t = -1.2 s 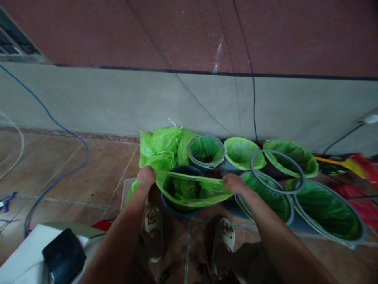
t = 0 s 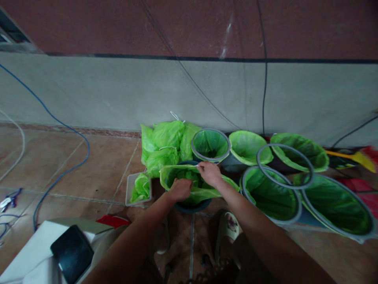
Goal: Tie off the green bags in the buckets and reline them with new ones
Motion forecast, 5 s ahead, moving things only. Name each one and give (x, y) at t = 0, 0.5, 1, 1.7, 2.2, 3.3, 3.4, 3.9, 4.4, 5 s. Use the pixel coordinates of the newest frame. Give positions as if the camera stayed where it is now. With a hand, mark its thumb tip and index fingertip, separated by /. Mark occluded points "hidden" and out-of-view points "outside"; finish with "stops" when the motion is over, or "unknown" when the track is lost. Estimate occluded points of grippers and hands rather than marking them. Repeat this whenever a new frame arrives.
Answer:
left hand: (191, 187)/(191, 189) (187, 203)/(194, 197) (186, 195)/(190, 191) (184, 192)/(191, 189) (184, 189)/(189, 182) (204, 179)/(203, 179) (204, 175)/(205, 178) (198, 170)/(199, 174) (195, 177)/(200, 175) (192, 168)/(189, 173)
right hand: (198, 167)/(197, 168) (199, 166)/(198, 168) (198, 168)/(197, 170) (192, 188)/(185, 181) (191, 183)/(185, 176) (194, 168)/(188, 165) (196, 161)/(191, 155) (203, 177)/(206, 182) (197, 172)/(190, 175) (204, 161)/(201, 164)

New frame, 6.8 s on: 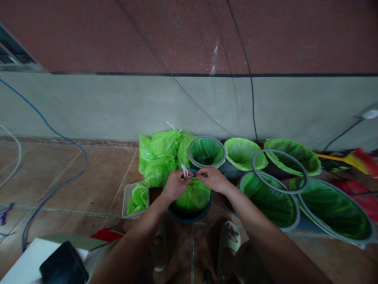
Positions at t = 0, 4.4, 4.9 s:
green drawstring bag: (138, 199) (138, 198) (126, 179)
left hand: (190, 179)/(194, 178) (134, 188)/(134, 189) (102, 180)/(107, 169)
right hand: (197, 178)/(196, 181) (175, 189)/(176, 190) (149, 183)/(146, 166)

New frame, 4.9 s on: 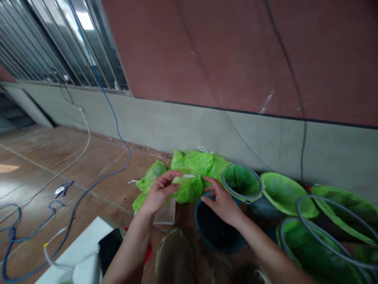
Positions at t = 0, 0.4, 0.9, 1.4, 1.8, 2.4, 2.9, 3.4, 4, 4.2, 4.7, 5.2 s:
green drawstring bag: (182, 188) (222, 211) (256, 216) (244, 217) (241, 218) (256, 267) (281, 236) (305, 254) (276, 242) (311, 238) (253, 212) (237, 237)
left hand: (181, 186)/(181, 178) (219, 204)/(222, 184) (184, 176)/(185, 176) (187, 204)/(193, 203) (186, 202)/(189, 196) (237, 211)/(234, 199) (207, 208)/(207, 197) (240, 237)/(234, 219) (209, 215)/(210, 200) (207, 177)/(206, 169) (188, 202)/(187, 192) unknown
right hand: (204, 198)/(201, 181) (275, 183)/(260, 174) outside/(358, 199) unknown

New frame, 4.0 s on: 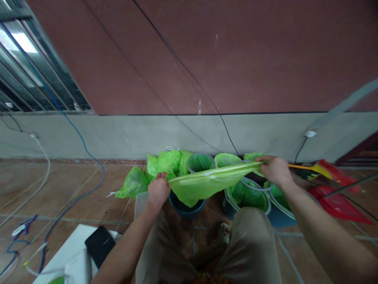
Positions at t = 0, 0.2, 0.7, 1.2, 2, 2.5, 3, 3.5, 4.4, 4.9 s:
green drawstring bag: (202, 184) (206, 171) (195, 175) (183, 190) (159, 208) (169, 211) (175, 194) (176, 194) (167, 190) (181, 196)
left hand: (166, 183)/(167, 175) (157, 158)/(158, 155) (155, 183)/(154, 178) unknown
right hand: (263, 164)/(256, 161) (270, 148)/(259, 143) (237, 196)/(227, 194) (187, 212)/(187, 220) (194, 183)/(190, 193) (208, 177)/(209, 175) (221, 174)/(218, 165) (223, 178)/(221, 178) (196, 180)/(195, 173) unknown

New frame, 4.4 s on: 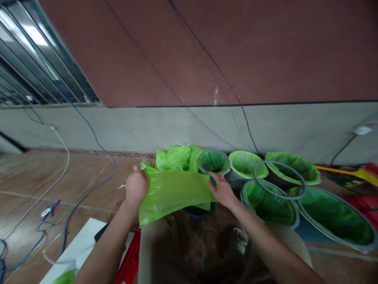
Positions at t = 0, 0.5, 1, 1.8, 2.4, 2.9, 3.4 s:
green drawstring bag: (175, 192) (190, 197) (196, 199) (205, 198) (202, 199) stops
left hand: (145, 172)/(142, 172) (182, 178)/(181, 177) (199, 179)/(200, 185) (189, 175)/(192, 178) (198, 177)/(189, 176) (178, 186)/(179, 188) (189, 183)/(189, 181)

